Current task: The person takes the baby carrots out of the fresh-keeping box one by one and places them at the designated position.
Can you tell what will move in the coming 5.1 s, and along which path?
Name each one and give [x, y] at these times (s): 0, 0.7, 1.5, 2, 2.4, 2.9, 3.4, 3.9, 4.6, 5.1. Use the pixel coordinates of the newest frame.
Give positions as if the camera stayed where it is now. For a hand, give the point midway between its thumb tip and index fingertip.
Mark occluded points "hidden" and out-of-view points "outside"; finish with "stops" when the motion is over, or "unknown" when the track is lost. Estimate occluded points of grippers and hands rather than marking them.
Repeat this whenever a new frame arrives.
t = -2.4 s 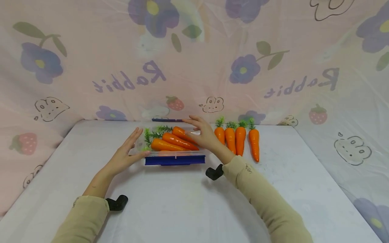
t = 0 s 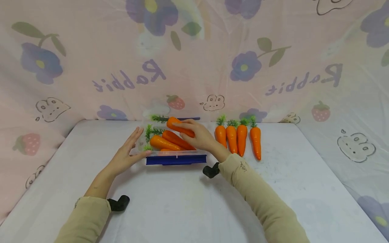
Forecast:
orange toy carrot with green leaves: [180, 126] [194, 122] [225, 122] [244, 124] [252, 128] [264, 132] [264, 135] [262, 140] stops
right hand: [178, 130] [192, 124] [224, 123] [242, 125] [252, 129] [265, 132] [266, 134] [263, 137] [249, 125] [232, 123]

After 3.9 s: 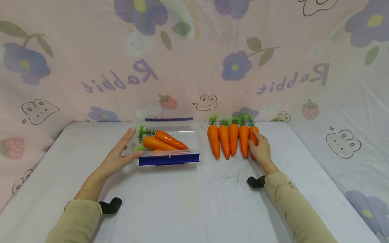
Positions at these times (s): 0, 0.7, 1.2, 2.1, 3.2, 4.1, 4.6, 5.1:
orange toy carrot with green leaves: [170, 140] [170, 140] [170, 140] [170, 140] [165, 138] [167, 137] [167, 130] [174, 123]
right hand: [255, 136] [241, 124] [225, 122] [196, 122] [167, 140] [168, 139] [169, 134] [175, 127]

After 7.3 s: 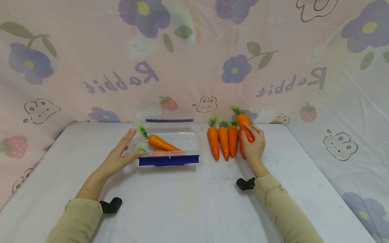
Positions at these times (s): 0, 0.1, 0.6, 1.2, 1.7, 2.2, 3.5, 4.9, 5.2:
orange toy carrot with green leaves: [246, 126] [247, 126] [259, 130] [266, 134] [264, 138] [263, 139] [263, 142] stops
right hand: [247, 128] [248, 128] [260, 131] [269, 135] [267, 140] [265, 137] [235, 122] [190, 120] [180, 123]

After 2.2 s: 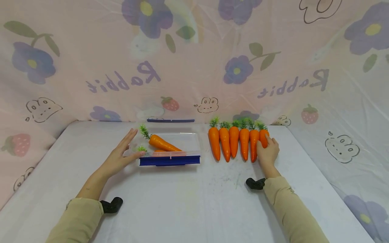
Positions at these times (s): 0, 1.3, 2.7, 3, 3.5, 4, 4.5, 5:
right hand: [266, 138] [236, 123] [192, 121] [181, 123] [166, 136] [163, 146] stops

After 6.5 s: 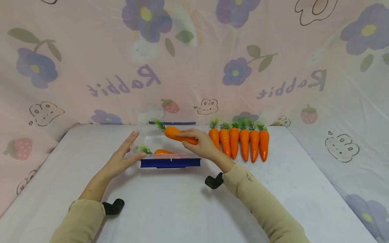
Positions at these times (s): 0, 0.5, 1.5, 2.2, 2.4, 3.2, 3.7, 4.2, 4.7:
light orange toy carrot with green leaves: [179, 135] [193, 131] [218, 129] [236, 131] [241, 132] [255, 134] [266, 135] [275, 137] [273, 141]
right hand: [180, 139] [194, 134] [219, 132] [238, 133] [242, 134] [258, 136] [270, 137] [280, 139] [278, 143]

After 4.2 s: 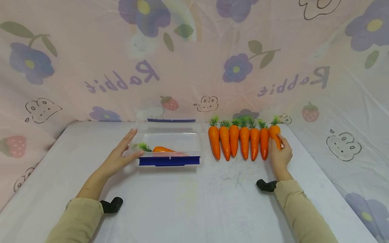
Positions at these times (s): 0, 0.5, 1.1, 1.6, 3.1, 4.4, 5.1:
right hand: [280, 137] [278, 142] [270, 135] [255, 128] [212, 126] [168, 132] [161, 146]

